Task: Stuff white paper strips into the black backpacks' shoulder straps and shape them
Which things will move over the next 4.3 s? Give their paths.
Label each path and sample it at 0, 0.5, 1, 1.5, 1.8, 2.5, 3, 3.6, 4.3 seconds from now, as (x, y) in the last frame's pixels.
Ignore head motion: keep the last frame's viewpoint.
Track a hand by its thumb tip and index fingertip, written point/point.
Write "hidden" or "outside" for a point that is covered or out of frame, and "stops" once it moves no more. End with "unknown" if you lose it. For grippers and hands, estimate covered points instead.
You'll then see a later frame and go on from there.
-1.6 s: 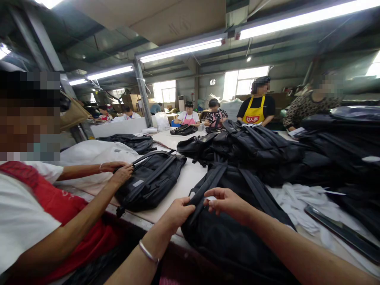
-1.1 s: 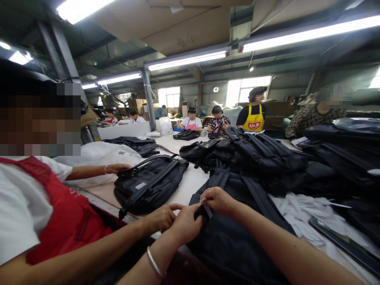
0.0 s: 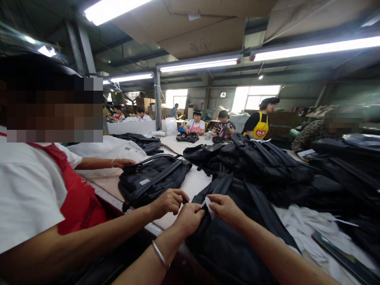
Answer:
left hand: (204, 212)/(202, 220) (206, 213)/(206, 219) (205, 214)/(205, 220) (205, 214)/(206, 221) (205, 214)/(208, 220) (204, 215)/(208, 220) (207, 207)/(204, 214) (203, 199)/(201, 208) (209, 204)/(205, 213)
right hand: (208, 206)/(204, 200) (207, 206)/(204, 208) (205, 208)/(202, 202) (204, 206)/(205, 209) (206, 209)/(202, 206) (206, 205)/(213, 217) (210, 210)/(212, 216) (211, 206)/(215, 214) (206, 205)/(211, 215)

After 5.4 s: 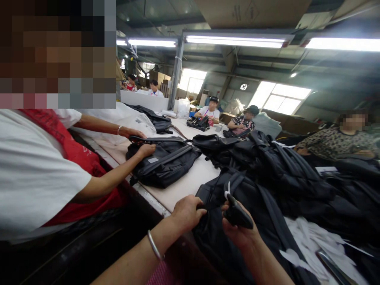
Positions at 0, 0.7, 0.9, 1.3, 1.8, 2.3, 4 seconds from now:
black backpack: (249, 230) (248, 223) (247, 220) (243, 217) (241, 219) (239, 217) (267, 241)
white paper strip: hidden (222, 199) (219, 201) (218, 204) (222, 211) (219, 210) (222, 201)
left hand: (205, 211)/(204, 206) (216, 214)/(216, 216) (219, 213)/(220, 218) (218, 212)/(218, 224) (221, 217)/(223, 226) (221, 221)/(220, 222) (219, 195)/(212, 198)

